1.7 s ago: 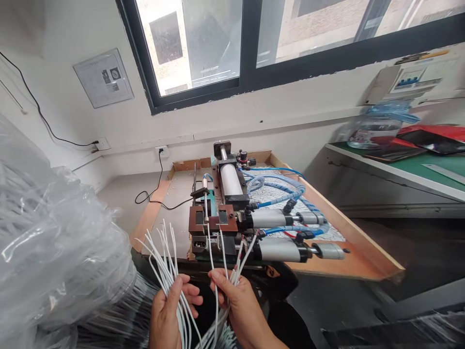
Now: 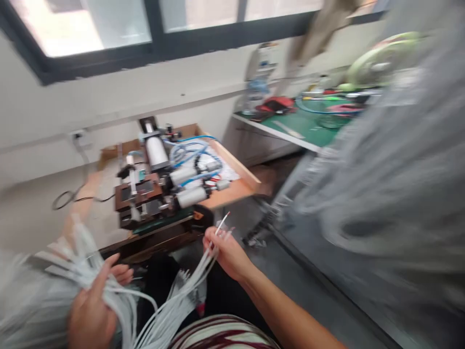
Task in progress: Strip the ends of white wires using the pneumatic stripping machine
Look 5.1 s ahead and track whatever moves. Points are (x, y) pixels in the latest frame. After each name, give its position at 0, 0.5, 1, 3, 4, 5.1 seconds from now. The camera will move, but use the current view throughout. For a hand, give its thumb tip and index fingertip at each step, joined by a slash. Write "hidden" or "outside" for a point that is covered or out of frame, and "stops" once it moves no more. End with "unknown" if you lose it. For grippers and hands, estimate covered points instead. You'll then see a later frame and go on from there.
bundle of white wires: (131, 315) (126, 260) (132, 280) (145, 223) (115, 265) (112, 258)
right hand: (210, 231)/(208, 241) (142, 282)/(138, 277) (140, 269)/(136, 295) (138, 241)/(137, 245) (141, 241)/(143, 252) (132, 223)/(132, 232)

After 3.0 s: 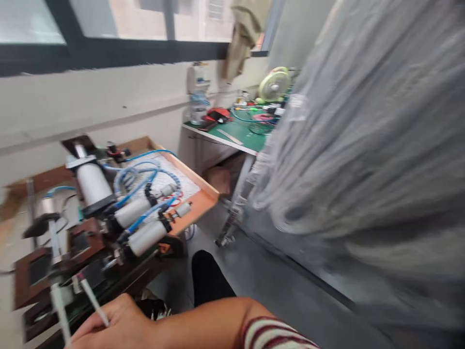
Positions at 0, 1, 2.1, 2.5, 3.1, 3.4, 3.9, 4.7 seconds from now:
bundle of white wires: (73, 315) outside outside outside outside outside outside outside
right hand: outside outside (39, 336)/(45, 348) (53, 344)/outside outside outside outside (51, 338)/outside

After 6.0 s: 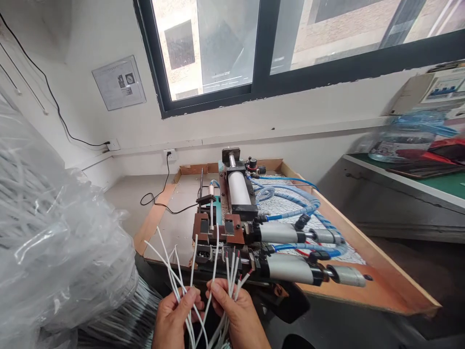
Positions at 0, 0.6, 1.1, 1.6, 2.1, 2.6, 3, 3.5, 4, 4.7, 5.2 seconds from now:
bundle of white wires: (200, 312) (201, 313) (200, 305) (203, 305) (205, 313) (200, 316) (204, 334) outside outside outside outside
left hand: (194, 289)/(198, 294) (194, 289)/(198, 292) (187, 283)/(190, 283) (192, 289)/(195, 287) (197, 297)/(201, 295) (182, 289)/(189, 287) (184, 289)/(187, 286) (187, 296)/(191, 303) (198, 312)/(204, 308) outside outside
right hand: (210, 285)/(207, 292) (211, 283)/(206, 284) (216, 274)/(212, 285) (213, 266)/(210, 276) (217, 279)/(212, 290) (215, 266)/(211, 280) (215, 280)/(210, 291) outside outside outside outside

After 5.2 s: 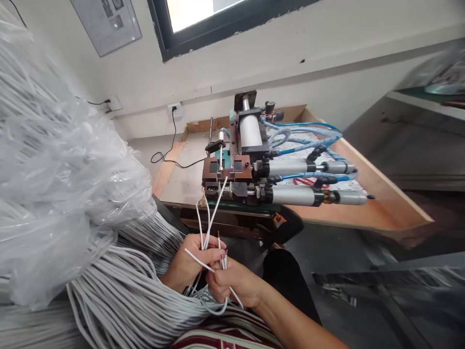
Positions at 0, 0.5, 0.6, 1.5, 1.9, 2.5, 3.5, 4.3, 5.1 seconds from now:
bundle of white wires: (203, 286) (205, 278) (206, 276) (195, 272) (197, 256) (209, 219) (192, 247) (207, 219) (210, 220)
left hand: (227, 253)/(226, 248) (217, 239)/(217, 234) (218, 241)/(218, 235) (201, 224)/(201, 226) (190, 214)/(193, 211) (191, 203)/(191, 201) (196, 209)/(199, 209) (201, 215)/(211, 219) (196, 213)/(206, 219)
right hand: (217, 277)/(226, 284) (219, 248)/(212, 261) (219, 246)/(212, 261) (213, 251)/(209, 254) (220, 228)/(217, 230) (223, 195)/(220, 203) (199, 243)/(200, 254) (217, 198)/(213, 206) (222, 198)/(220, 206)

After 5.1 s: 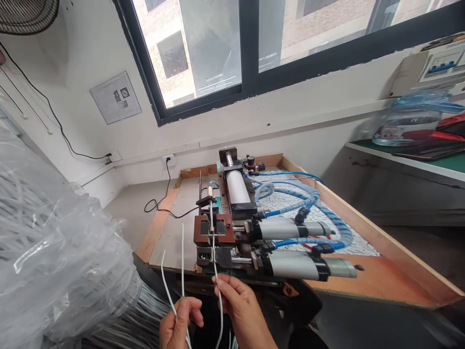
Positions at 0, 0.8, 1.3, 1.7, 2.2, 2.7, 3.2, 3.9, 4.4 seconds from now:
bundle of white wires: (203, 310) (221, 318) (220, 316) (231, 318) (235, 339) outside outside outside outside
left hand: (186, 300)/(199, 307) (189, 302)/(198, 296) (227, 337)/outside unknown
right hand: (216, 276)/(214, 286) (217, 278)/(219, 296) (211, 281)/(204, 292) (217, 289)/(213, 296) (224, 294)/(221, 307) outside outside outside outside

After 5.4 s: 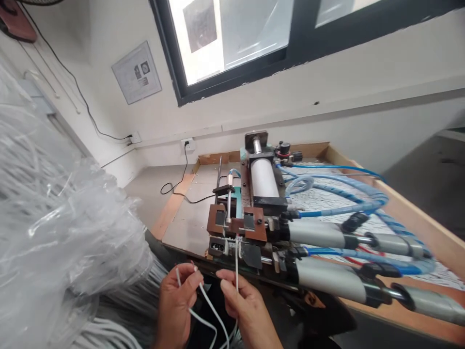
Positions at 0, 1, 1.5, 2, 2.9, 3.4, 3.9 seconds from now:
bundle of white wires: (218, 315) (232, 297) (231, 307) outside outside outside outside
red-handled scissors: (356, 258) (356, 258) (356, 258) (356, 258) (356, 258) (356, 258) outside
left hand: (200, 272)/(195, 270) (203, 272)/(207, 286) (204, 276)/(208, 289) (199, 279)/(205, 271) (211, 303)/(216, 299) (229, 316)/(236, 326) (235, 335)/(245, 347)
right hand: (222, 279)/(216, 275) (232, 259)/(226, 267) (230, 261)/(225, 266) (219, 312)/(220, 329) outside unknown

